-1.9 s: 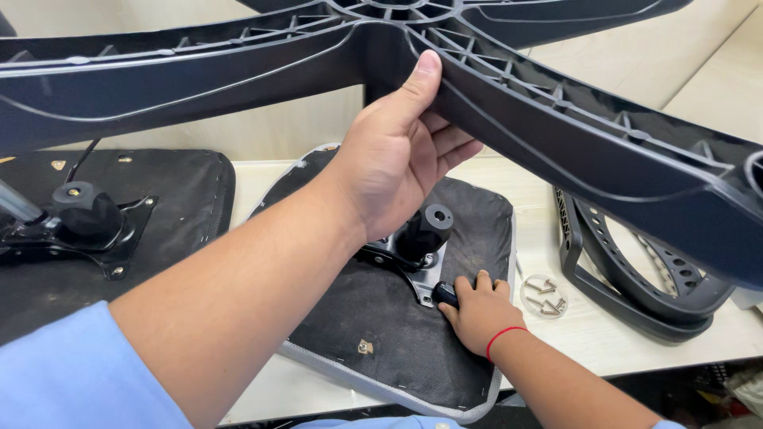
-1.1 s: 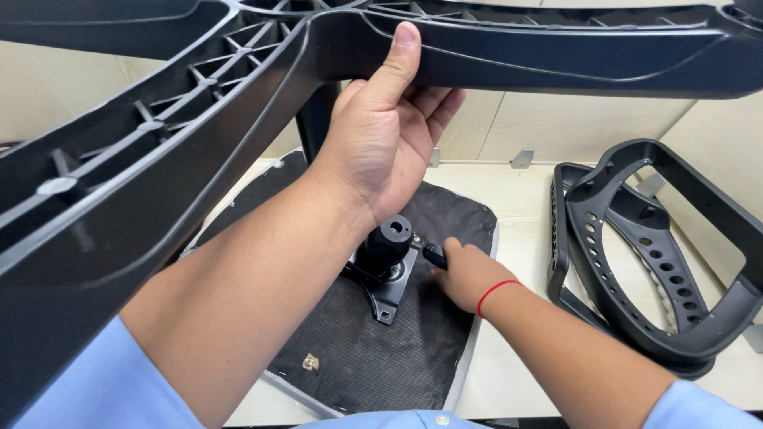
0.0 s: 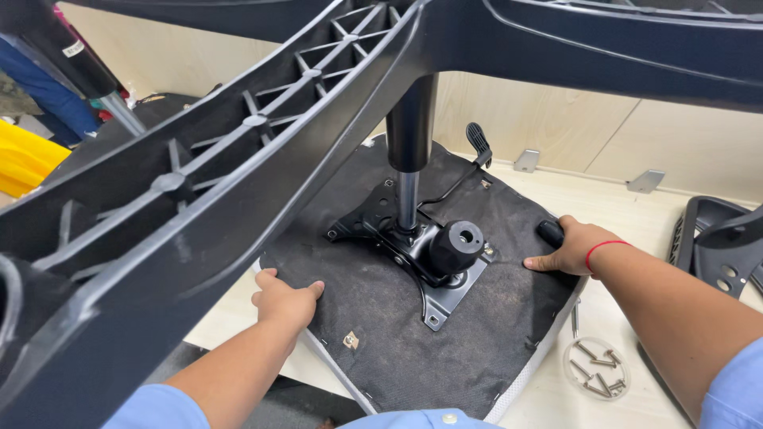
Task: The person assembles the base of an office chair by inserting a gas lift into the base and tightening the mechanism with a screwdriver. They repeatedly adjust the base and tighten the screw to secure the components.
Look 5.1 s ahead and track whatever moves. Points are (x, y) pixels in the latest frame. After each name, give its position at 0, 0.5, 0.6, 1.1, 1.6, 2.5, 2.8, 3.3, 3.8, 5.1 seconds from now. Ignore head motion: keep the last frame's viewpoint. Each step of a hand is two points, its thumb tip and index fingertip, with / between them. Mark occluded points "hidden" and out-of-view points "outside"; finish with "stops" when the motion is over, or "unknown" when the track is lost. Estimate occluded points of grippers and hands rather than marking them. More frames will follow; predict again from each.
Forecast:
black chair seat with grey trim and gas lift: (417, 262) (404, 266) (399, 268) (379, 287) (370, 286) (304, 292) (294, 286) (301, 282) (284, 290) (284, 290)
black five-star chair base: (435, 24) (427, 26) (425, 29) (418, 41) (411, 37) (297, 53) stops
black-handled screwdriver: (550, 232) (559, 252) (559, 261) (553, 310) (522, 293) (334, 259) (309, 274) (273, 273) (289, 270) (262, 273)
small metal screw: (351, 341) (351, 341) (351, 341) (351, 341) (351, 341) (351, 341) (351, 341) (351, 341) (243, 323) (222, 327)
left hand: (319, 287)/(267, 273) (296, 271)/(272, 251) (289, 262)/(277, 246) (270, 222)/(288, 223) (295, 246)/(287, 223) (269, 294)/(283, 244) (269, 293)/(284, 246) (273, 294)/(287, 245) (288, 297)/(310, 280) (277, 296)/(294, 283)
right hand: (524, 267)/(562, 226) (528, 286)/(573, 250) (526, 294)/(572, 262) (523, 333)/(571, 311) (497, 304)/(529, 298) (335, 247)/(366, 216) (309, 268)/(335, 236) (268, 280)/(279, 239) (251, 263)/(277, 248) (251, 270)/(246, 248)

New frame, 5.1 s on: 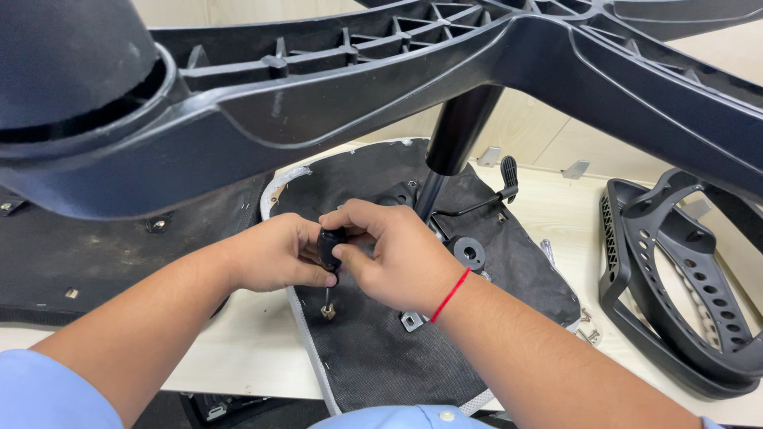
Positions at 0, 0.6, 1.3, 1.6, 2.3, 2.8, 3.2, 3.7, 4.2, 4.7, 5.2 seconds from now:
left hand: (333, 285)/(347, 270) (325, 285)/(340, 262) (326, 289)/(346, 260) (335, 288)/(342, 263) (334, 272)/(355, 252) (331, 271)/(354, 248) (340, 279)/(345, 246) (340, 279)/(342, 251) (330, 277)/(340, 262) (334, 265)/(349, 251) (323, 274)/(346, 257)
right hand: (336, 254)/(326, 232) (324, 249)/(314, 235) (322, 254)/(325, 238) (319, 252)/(322, 237) (330, 241)/(326, 223) (334, 242)/(328, 224) (329, 250)/(331, 233) (332, 245)/(332, 231) (338, 241)/(330, 217) (345, 236)/(334, 213) (342, 244)/(327, 225)

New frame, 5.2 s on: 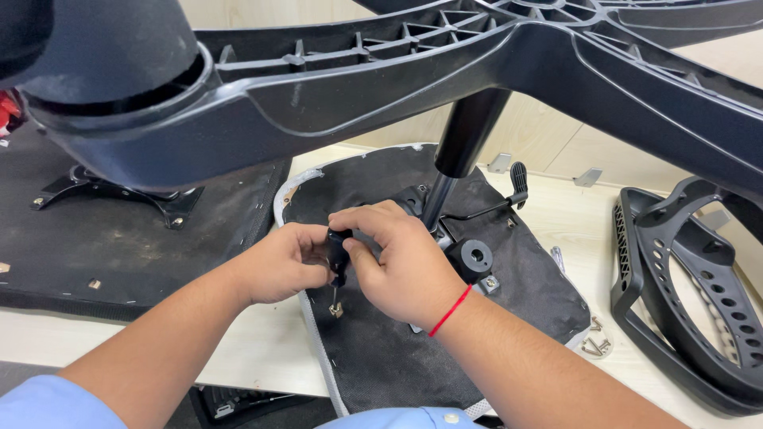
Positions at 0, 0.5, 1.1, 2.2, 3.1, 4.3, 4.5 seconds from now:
left hand: (330, 276)/(353, 260) (337, 281)/(354, 254) (338, 279)/(357, 263) (332, 272)/(350, 258) (328, 284)/(349, 267) (347, 296)/(341, 279) (335, 290)/(351, 265)
right hand: (350, 246)/(336, 227) (348, 243)/(332, 219) (346, 244)/(329, 218) (341, 240)/(334, 217) (350, 251)/(335, 227) (330, 262)/(330, 224) (340, 255)/(329, 220)

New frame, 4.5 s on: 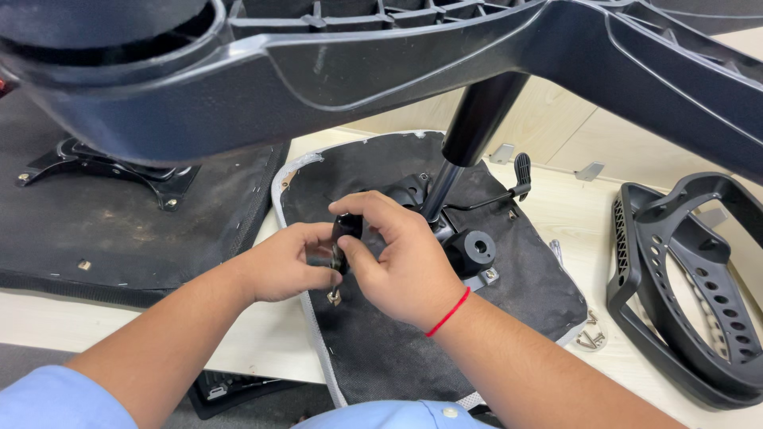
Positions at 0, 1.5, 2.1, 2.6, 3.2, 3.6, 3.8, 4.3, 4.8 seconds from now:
right hand: (345, 245)/(334, 209) (344, 239)/(337, 205) (348, 238)/(337, 205) (350, 233)/(341, 207) (332, 240)/(322, 214) (327, 251)/(324, 222) (320, 262)/(324, 242) (322, 245)/(331, 213) (333, 224)/(339, 191)

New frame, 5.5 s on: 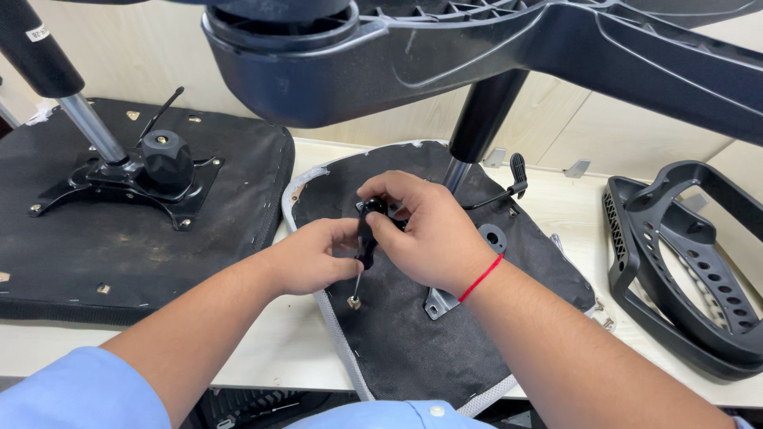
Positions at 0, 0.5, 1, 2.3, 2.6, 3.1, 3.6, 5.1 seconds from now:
black-handled screwdriver: (366, 245) (367, 245) (367, 245) (351, 211) (353, 237) (359, 244) (366, 248) (367, 251)
left hand: (364, 270)/(380, 251) (358, 266)/(371, 250) (363, 270)/(381, 255) (349, 232)/(351, 229) (341, 252)/(337, 249) (343, 254)/(345, 249) stops
right hand: (369, 220)/(363, 200) (374, 216)/(365, 193) (379, 227)/(367, 199) (381, 257)/(376, 247) (348, 311)/(365, 302) stops

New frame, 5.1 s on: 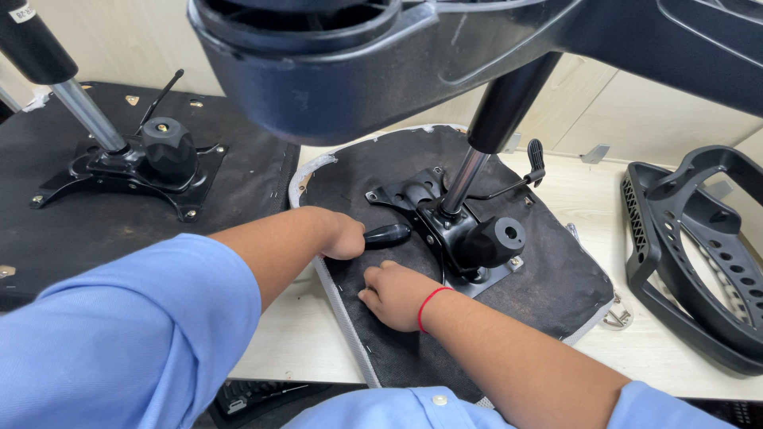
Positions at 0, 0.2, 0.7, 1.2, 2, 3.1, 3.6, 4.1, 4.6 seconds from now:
black-handled screwdriver: (373, 240) (371, 239) (373, 239) (373, 237) (374, 238) (376, 238) (375, 238) (371, 243) (359, 230)
small metal screw: hidden (362, 293) hidden hidden hidden hidden hidden hidden (447, 253)
right hand: (358, 296)/(370, 293) (365, 303)/(371, 290) (354, 296)/(370, 293) (359, 294)/(368, 286) (359, 300)/(357, 281) (377, 302)/(365, 291) (368, 300)/(362, 293) (382, 287)/(383, 285) (446, 259)/(455, 263)

